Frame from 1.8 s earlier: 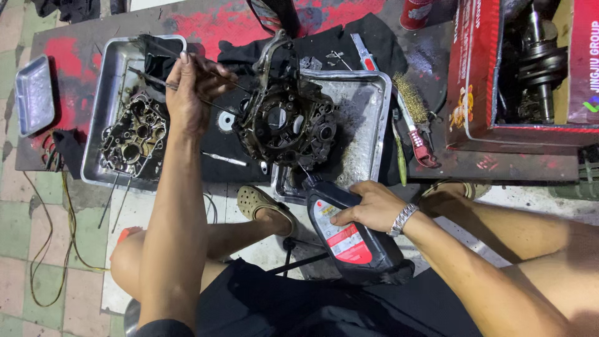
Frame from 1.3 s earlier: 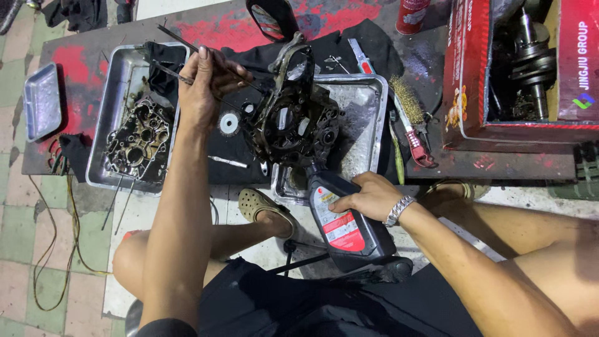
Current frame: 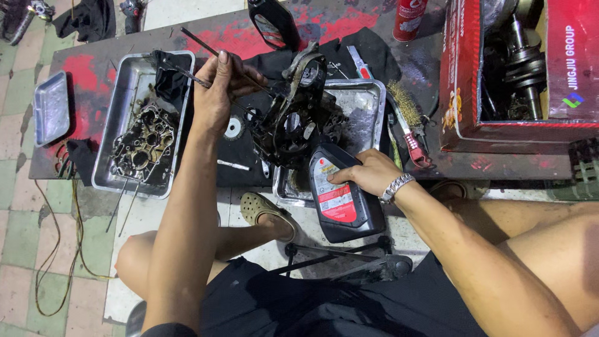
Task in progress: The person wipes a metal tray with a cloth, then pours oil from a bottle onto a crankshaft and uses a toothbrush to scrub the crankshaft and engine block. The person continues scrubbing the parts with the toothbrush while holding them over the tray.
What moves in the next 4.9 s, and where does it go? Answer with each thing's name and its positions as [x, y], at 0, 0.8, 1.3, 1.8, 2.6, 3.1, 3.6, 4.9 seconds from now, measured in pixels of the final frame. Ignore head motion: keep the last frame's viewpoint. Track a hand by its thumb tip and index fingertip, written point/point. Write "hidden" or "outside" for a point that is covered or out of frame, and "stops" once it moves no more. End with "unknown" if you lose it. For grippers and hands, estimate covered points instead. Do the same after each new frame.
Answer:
dark engine crankcase half with two long studs: [296, 114] [294, 113] [294, 113] [298, 112] [305, 118] [307, 102] [309, 114] [327, 115]
black oil bottle with red and grey label: [343, 192] [341, 181] [344, 181] [348, 183] [346, 189] [368, 190] [383, 201] [352, 219]
left hand: [221, 54]/[239, 72] [228, 55]/[243, 73] [232, 53]/[246, 72] [241, 52]/[257, 69] [267, 53]/[275, 73] [298, 70]/[278, 46] [269, 39]/[258, 44] [300, 25]/[299, 44]
right hand: [333, 180]/[348, 180] [335, 169]/[347, 169] [333, 171]/[344, 167] [335, 171]/[340, 162] [336, 178]/[341, 171] [361, 179]/[371, 174] [376, 190]/[380, 183] [338, 207]/[356, 202]

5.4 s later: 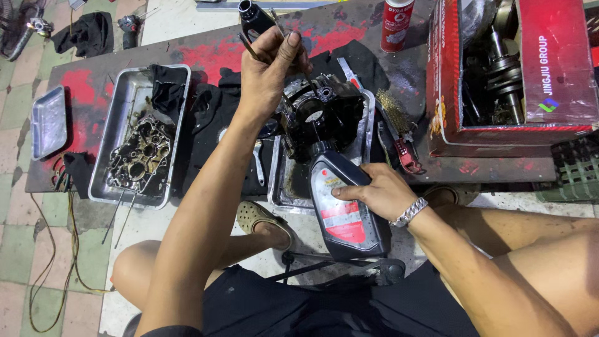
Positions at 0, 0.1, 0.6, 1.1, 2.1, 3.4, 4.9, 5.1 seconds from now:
dark engine crankcase half with two long studs: [321, 120] [322, 120] [323, 118] [320, 116] [318, 120] [290, 146] [276, 135] [275, 136]
black oil bottle with red and grey label: [346, 206] [345, 208] [359, 195] [366, 200] [377, 189] [393, 158] [417, 59] [406, 62]
left hand: [294, 38]/[293, 56] [295, 38]/[294, 56] [297, 39]/[298, 54] [287, 35]/[292, 50] [288, 41]/[291, 55] [190, 140]/[199, 138] [188, 139]/[200, 141] [190, 139]/[204, 141]
right hand: [338, 196]/[351, 192] [336, 198]/[348, 193] [355, 182]/[356, 185] [359, 186]/[358, 187] [373, 177]/[372, 176] [385, 169]/[417, 141] [404, 71]/[440, 44] [404, 93]/[431, 60]

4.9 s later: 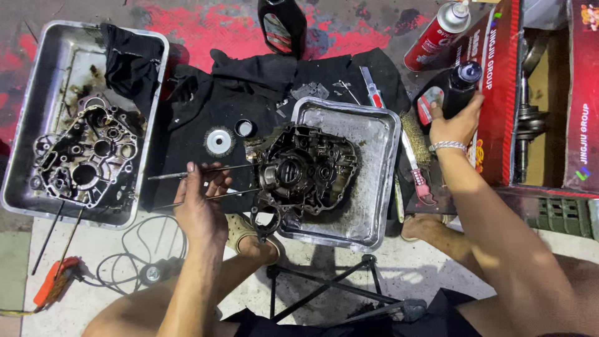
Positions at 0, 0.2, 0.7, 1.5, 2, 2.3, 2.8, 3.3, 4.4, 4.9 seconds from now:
dark engine crankcase half with two long studs: [304, 171] [304, 174] [297, 175] [326, 188] [335, 193] [337, 194] [340, 189] [336, 191] [296, 215] [306, 222]
green and white toothbrush: [398, 197] [398, 197] [410, 189] [361, 190] [365, 197] [366, 197] [368, 187] [366, 193] [363, 194] [365, 202]
left hand: [188, 168]/[203, 170] [191, 169]/[207, 170] [216, 130]/[230, 137] [265, 108]/[275, 127] [285, 110]/[288, 135] [289, 108]/[291, 132] [286, 110]/[292, 127] [283, 115]/[289, 135] [306, 126]/[306, 147] [289, 125]/[293, 146]
right hand: [431, 105]/[475, 88] [435, 134]/[476, 111] [409, 209]/[417, 199] [378, 215]/[368, 191] [379, 215]/[371, 197] [377, 222]/[369, 198] [372, 206]/[366, 190] [378, 210]/[370, 194] [377, 208]/[372, 190] [381, 225]/[377, 210]

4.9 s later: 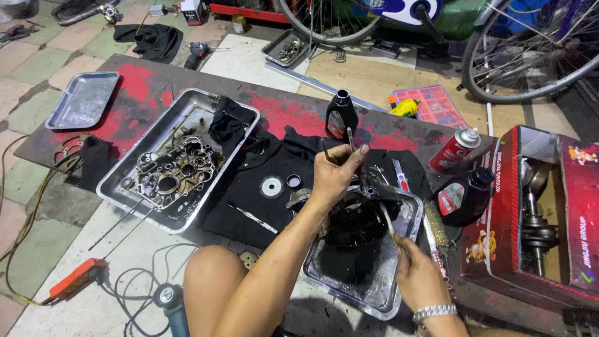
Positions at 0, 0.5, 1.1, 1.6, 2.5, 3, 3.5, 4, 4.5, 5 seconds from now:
dark engine crankcase half with two long studs: [354, 220] [337, 204] [332, 198] [340, 196] [356, 194] [355, 192] [359, 197] [341, 221] [344, 225] [346, 223]
green and white toothbrush: [393, 234] [404, 220] [382, 215] [376, 202] [384, 191] [381, 201] [388, 202] [357, 219] [336, 216] [338, 225]
left hand: [366, 148]/[361, 166] [286, 133]/[292, 148] [265, 134]/[272, 149] [281, 132]/[287, 148] [329, 131]/[332, 150] [326, 130]/[329, 148] [334, 132]/[335, 149] [272, 153]/[280, 167] [272, 163]/[280, 175] [272, 163]/[279, 175]
right hand: [401, 259]/[399, 250] [415, 231]/[407, 222] [395, 227]/[389, 217] [388, 220]/[380, 199] [390, 199]/[386, 195] [402, 224]/[393, 219] [397, 214]/[391, 208] [368, 236]/[364, 222] [357, 234]/[342, 216] [360, 236]/[345, 227]

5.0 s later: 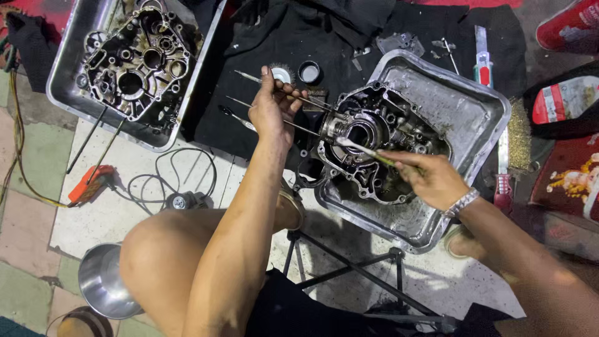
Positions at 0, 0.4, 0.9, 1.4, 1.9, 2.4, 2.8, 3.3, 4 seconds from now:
green and white toothbrush: [371, 153] [379, 142] [376, 160] [375, 149] [372, 160] [383, 175] [417, 158] [428, 164] [425, 171]
left hand: [262, 68]/[279, 86] [266, 70]/[282, 89] [265, 69]/[281, 88] [267, 71]/[282, 89] [265, 69]/[281, 87] [264, 69]/[280, 86] [309, 129]/[283, 109] [352, 172]/[351, 159] [339, 186]/[351, 174]
right hand: [401, 169]/[381, 156] [406, 161]/[386, 145] [406, 173]/[390, 165] [404, 167]/[386, 154] [399, 176]/[382, 164] [411, 190]/[397, 178] [437, 180]/[429, 164] [450, 187]/[445, 173] [448, 198]/[441, 184]

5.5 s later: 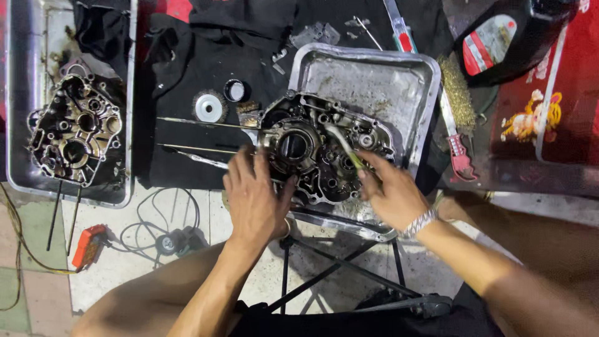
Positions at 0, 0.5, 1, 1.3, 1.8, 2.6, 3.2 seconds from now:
dark engine crankcase half with two long studs: [323, 150] [322, 159] [324, 150] [324, 143] [323, 144] [310, 166] [308, 161]
green and white toothbrush: [349, 150] [333, 153] [331, 151] [325, 141] [357, 135] [374, 162] [369, 146]
left hand: [292, 177]/[258, 145] [299, 190]/[253, 152] [300, 182]/[253, 147] [299, 178]/[252, 141] [213, 129]/[218, 114] [285, 33]/[283, 53] [314, 17]/[305, 23]
right hand: [361, 174]/[357, 151] [350, 172]/[338, 155] [343, 186]/[341, 150] [335, 177]/[336, 141] [365, 168]/[363, 132] [406, 188]/[388, 155] [409, 168]/[376, 143]

